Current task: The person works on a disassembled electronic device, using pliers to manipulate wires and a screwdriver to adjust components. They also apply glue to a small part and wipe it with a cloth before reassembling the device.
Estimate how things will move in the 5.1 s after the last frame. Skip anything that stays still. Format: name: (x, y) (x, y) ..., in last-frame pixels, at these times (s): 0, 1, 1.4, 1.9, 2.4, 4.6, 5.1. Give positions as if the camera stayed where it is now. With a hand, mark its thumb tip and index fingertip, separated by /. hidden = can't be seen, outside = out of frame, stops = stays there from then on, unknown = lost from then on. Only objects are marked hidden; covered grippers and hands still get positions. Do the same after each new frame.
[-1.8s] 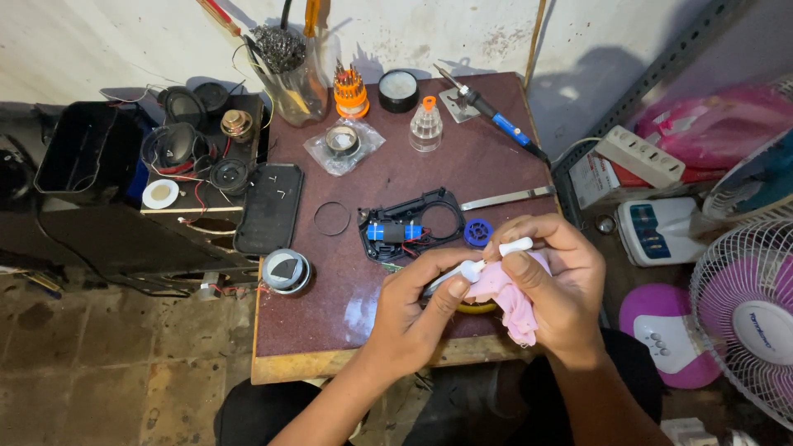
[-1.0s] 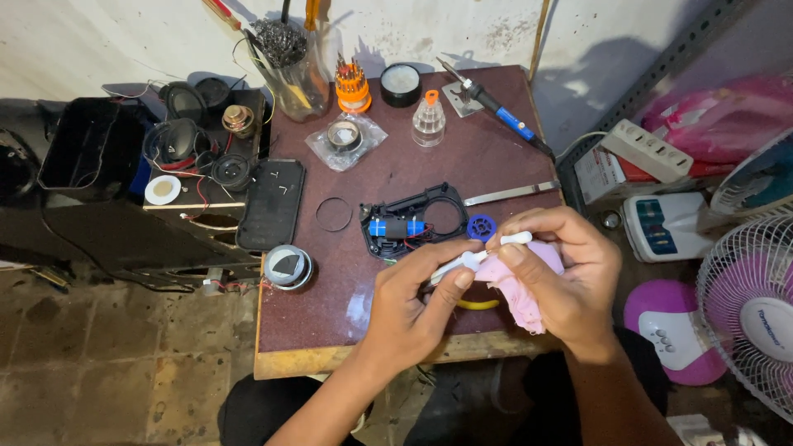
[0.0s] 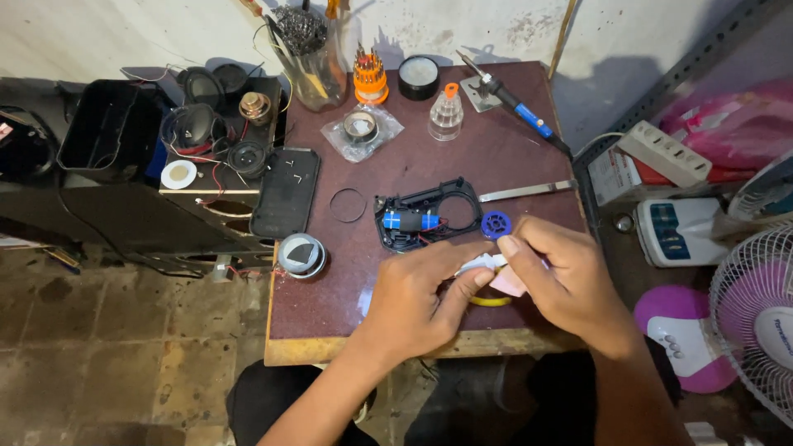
glue tube: (468, 266) (461, 265) (464, 263) (241, 27) (254, 1) (285, 28) (285, 28)
white glue cap: (499, 260) (482, 262) (491, 257) outside outside outside outside
pink cloth: (509, 280) (502, 290) (514, 294) (563, 237) (594, 228) hidden hidden
left hand: (489, 269)/(494, 248) (480, 274)/(483, 248) (479, 271)/(482, 245) (257, 19)/outside (279, 9)/(264, 5) (429, 229)/(436, 201) (420, 234)/(418, 198)
right hand: (504, 237)/(511, 267) (493, 244)/(491, 265) (500, 243)/(505, 267) (562, 203)/(546, 187) (597, 184)/(589, 170) unknown

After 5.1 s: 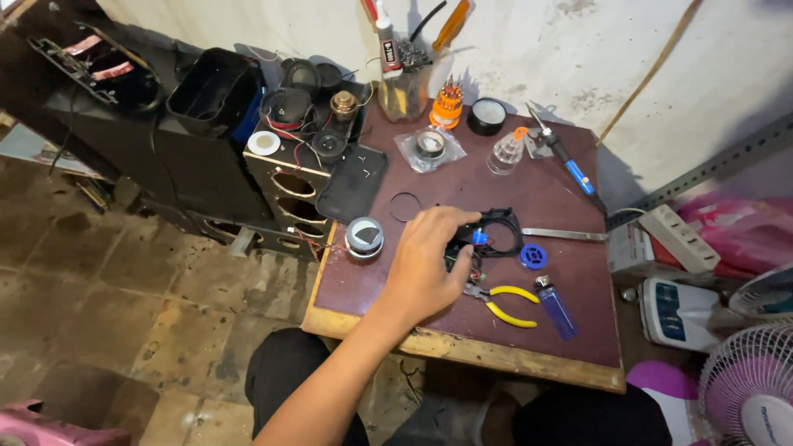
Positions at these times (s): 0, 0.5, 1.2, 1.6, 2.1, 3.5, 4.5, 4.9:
black device frame with blue battery and wired circuit board: (483, 234) (483, 234) (481, 235) (485, 235) (485, 228) (486, 214) stops
slim metal utility knife: (564, 234) (564, 234) (564, 234) (564, 234) (564, 234) (578, 235) (543, 236) (538, 233)
left hand: (468, 250)/(478, 218) (461, 258)/(467, 220) (453, 242)/(459, 212) (446, 238)/(454, 206) (471, 231)/(438, 199) (481, 249)/(451, 208) (486, 252)/(449, 221) (488, 252)/(452, 215)

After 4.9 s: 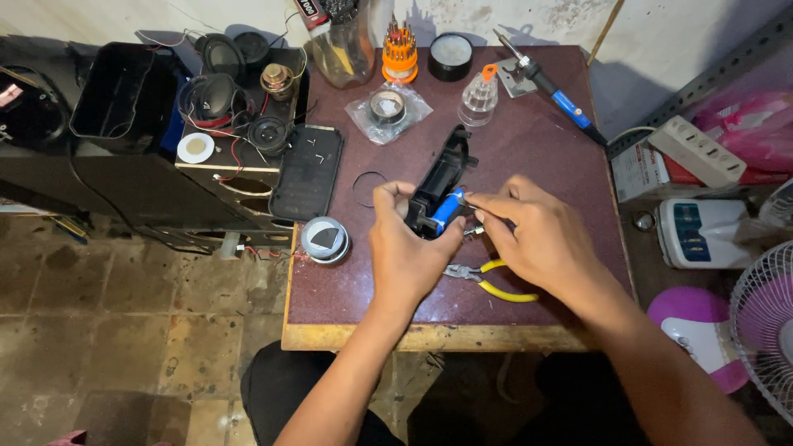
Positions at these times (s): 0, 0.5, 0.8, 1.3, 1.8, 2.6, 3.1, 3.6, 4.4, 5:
slim metal utility knife: (502, 213) (504, 205) (511, 202) (510, 202) (512, 197) (518, 198) (508, 201) (509, 199) (573, 150) (496, 196)
left hand: (462, 223)/(414, 186) (462, 223)/(422, 170) (462, 227)/(458, 170) (460, 228)/(459, 191) (457, 227)/(459, 188) (457, 230)/(458, 194) (456, 234)/(457, 195) (454, 234)/(458, 197) (447, 235)/(451, 195) (453, 236)/(442, 139)
right hand: (485, 214)/(470, 202) (488, 207)/(467, 194) (486, 208)/(467, 194) (486, 208)/(467, 195) (488, 204)/(472, 198) (486, 206)/(468, 194) (481, 207)/(465, 204) (482, 207)/(464, 201) (552, 151)/(540, 139) (468, 204)/(460, 201)

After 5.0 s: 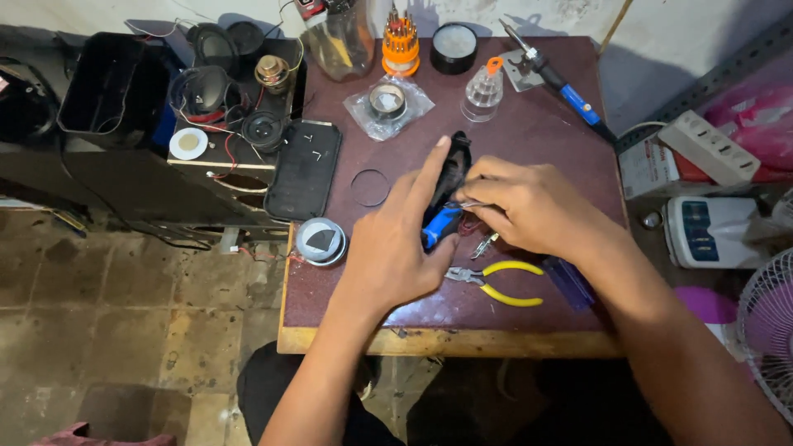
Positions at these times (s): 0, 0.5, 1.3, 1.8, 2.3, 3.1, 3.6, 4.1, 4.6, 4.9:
slim metal utility knife: (498, 207) (491, 202) (496, 197) (507, 192) (529, 202) (521, 214) (506, 214) (500, 206) (503, 202) (520, 185)
left hand: (453, 241)/(442, 139) (448, 238)/(423, 133) (450, 240)/(420, 134) (446, 243)/(421, 135) (448, 237)/(442, 183) (453, 244)/(443, 199) (455, 241)/(437, 192) (457, 241)/(434, 193) (460, 231)/(428, 192) (446, 223)/(424, 195)
right hand: (469, 206)/(460, 203) (469, 197)/(457, 194) (484, 185)/(461, 189) (475, 194)/(459, 198) (488, 206)/(469, 181) (477, 215)/(468, 207) (474, 206)/(458, 198) (470, 203)/(468, 204) (470, 202)/(467, 195) (478, 193)/(467, 173)

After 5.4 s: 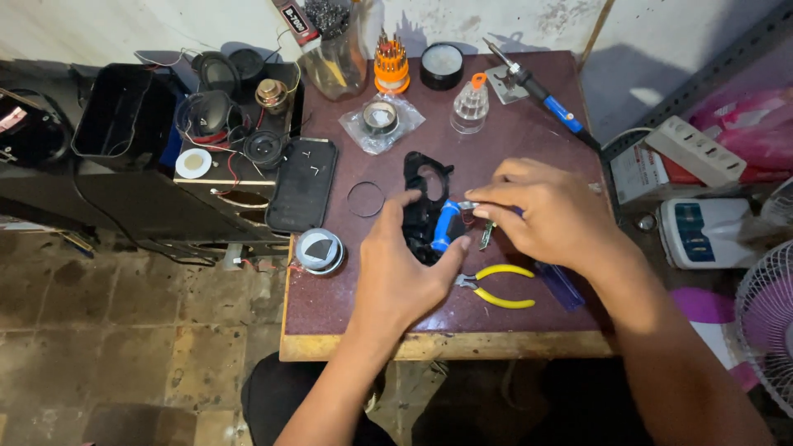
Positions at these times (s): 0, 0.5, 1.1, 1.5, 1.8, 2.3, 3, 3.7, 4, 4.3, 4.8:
slim metal utility knife: (529, 198) (525, 200) (525, 195) (530, 190) (548, 173) (525, 192) (523, 191) (502, 202) (499, 203) (501, 198) (500, 195)
left hand: (460, 242)/(420, 193) (470, 238)/(427, 186) (465, 235)/(433, 182) (464, 232)/(431, 181) (460, 233)/(426, 185) (463, 237)/(431, 185) (462, 236)/(431, 185) (462, 239)/(433, 183) stops
right hand: (480, 207)/(469, 198) (475, 210)/(467, 209) (476, 203)/(468, 207) (484, 195)/(472, 201) (514, 173)/(500, 161) (473, 202)/(466, 210) (471, 200)/(463, 207) (469, 202)/(456, 201) (469, 206)/(460, 210) (470, 201)/(461, 208) (463, 199)/(459, 203)

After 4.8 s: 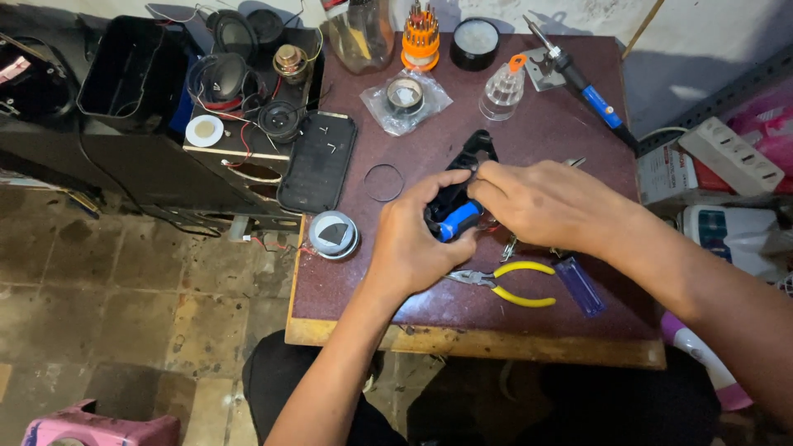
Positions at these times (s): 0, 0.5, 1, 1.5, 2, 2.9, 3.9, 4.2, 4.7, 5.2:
black device frame with blue battery and wired circuit board: (458, 188) (457, 190) (457, 191) (454, 189) (459, 195) (482, 202) (476, 196) (470, 196) stops
slim metal utility knife: (530, 192) (533, 188) (529, 194) (521, 194) (528, 209) (552, 207) (588, 202) (588, 211) (566, 198) (528, 269)
left hand: (473, 233)/(466, 169) (473, 234)/(467, 170) (473, 235)/(470, 173) (473, 232)/(460, 166) (454, 193)/(461, 166) (492, 243)/(465, 157) (478, 233)/(436, 149) (482, 232)/(436, 158) (484, 247)/(439, 178) (484, 261)/(443, 187)
right hand: (490, 192)/(485, 197) (487, 194)/(491, 200) (488, 195)/(493, 199) (490, 199)/(488, 197) (485, 237)/(471, 197) (490, 225)/(491, 193) (527, 221)/(543, 185) (577, 221)/(583, 198) (552, 206)/(531, 168) (525, 270)/(502, 236)

